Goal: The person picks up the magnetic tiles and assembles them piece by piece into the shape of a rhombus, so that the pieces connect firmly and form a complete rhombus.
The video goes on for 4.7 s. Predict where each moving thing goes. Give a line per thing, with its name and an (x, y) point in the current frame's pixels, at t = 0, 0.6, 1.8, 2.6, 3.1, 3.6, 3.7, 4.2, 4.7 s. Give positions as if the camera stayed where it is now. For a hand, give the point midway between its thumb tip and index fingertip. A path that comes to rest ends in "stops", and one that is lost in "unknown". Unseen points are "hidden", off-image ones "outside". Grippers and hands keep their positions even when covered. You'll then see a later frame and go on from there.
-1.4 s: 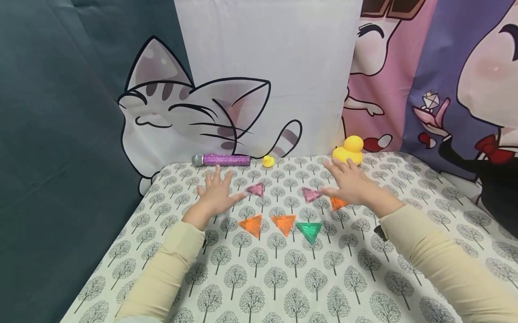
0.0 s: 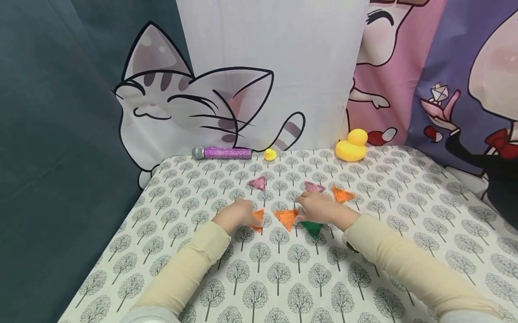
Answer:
orange triangular tile: (257, 220) (259, 219) (268, 218) (276, 213) stops
green triangular tile: (312, 228) (312, 228) (312, 228) (312, 228) (310, 224) (309, 225) (311, 225) (296, 222) (288, 221)
left hand: (256, 221) (256, 224) (268, 210) (279, 211) (278, 215) stops
right hand: (295, 212) (290, 222) (292, 225) (295, 223) (313, 231) (312, 226) (310, 224) (297, 222) (288, 221)

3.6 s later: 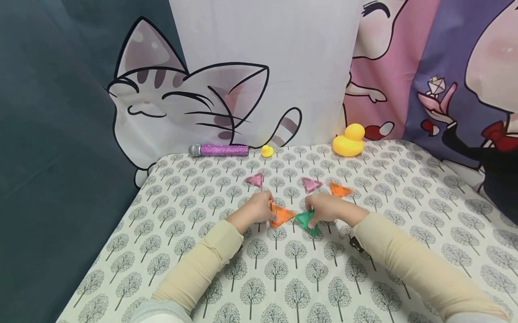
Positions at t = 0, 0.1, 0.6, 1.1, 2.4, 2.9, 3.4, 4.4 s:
green triangular tile: (306, 222) (307, 222) (293, 218) (285, 218) (270, 213) (245, 207) (239, 206) (234, 200)
left hand: (275, 212) (275, 212) (275, 212) (274, 213) (266, 208) (241, 200) (238, 193) (259, 192)
right hand: (309, 222) (307, 221) (293, 219) (284, 218) (293, 211) (306, 203) (319, 200) (325, 201)

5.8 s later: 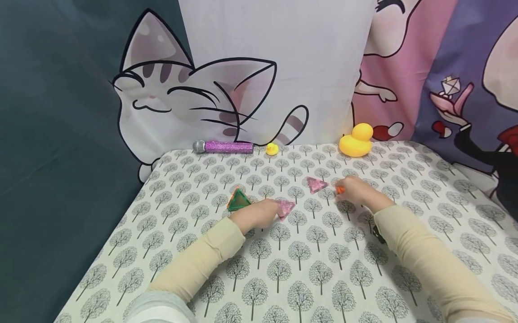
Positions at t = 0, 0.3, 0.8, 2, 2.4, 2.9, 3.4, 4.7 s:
orange triangular tile: (341, 189) (340, 189) (339, 192) (298, 219) (288, 220) stops
left hand: (276, 219) (275, 224) (280, 218) (281, 218) (279, 219) (282, 230) stops
right hand: (336, 195) (343, 198) (342, 195) (298, 221) (289, 221) (295, 220) (304, 213) (314, 190)

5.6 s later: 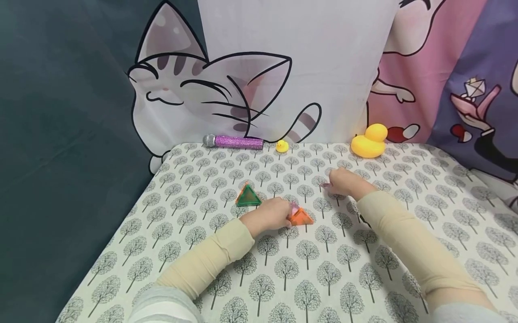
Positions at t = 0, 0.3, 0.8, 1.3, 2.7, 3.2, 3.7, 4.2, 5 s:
orange triangular tile: hidden hidden hidden hidden hidden (260, 194) (271, 199) (280, 204) (289, 208)
green triangular tile: (248, 197) (248, 197) (248, 197) (248, 197) (253, 202) (255, 201) (265, 205) (274, 209) (281, 213)
pink triangular tile: (325, 186) (325, 193) (311, 208) (308, 207) (304, 202) (307, 199) (311, 197) stops
left hand: (288, 227) (288, 227) (289, 228) (289, 227) (257, 193) (254, 195) (267, 197) (277, 202) (284, 206)
right hand: (332, 189) (325, 192) (312, 206) (307, 208) (297, 214) (303, 211) (308, 209) stops

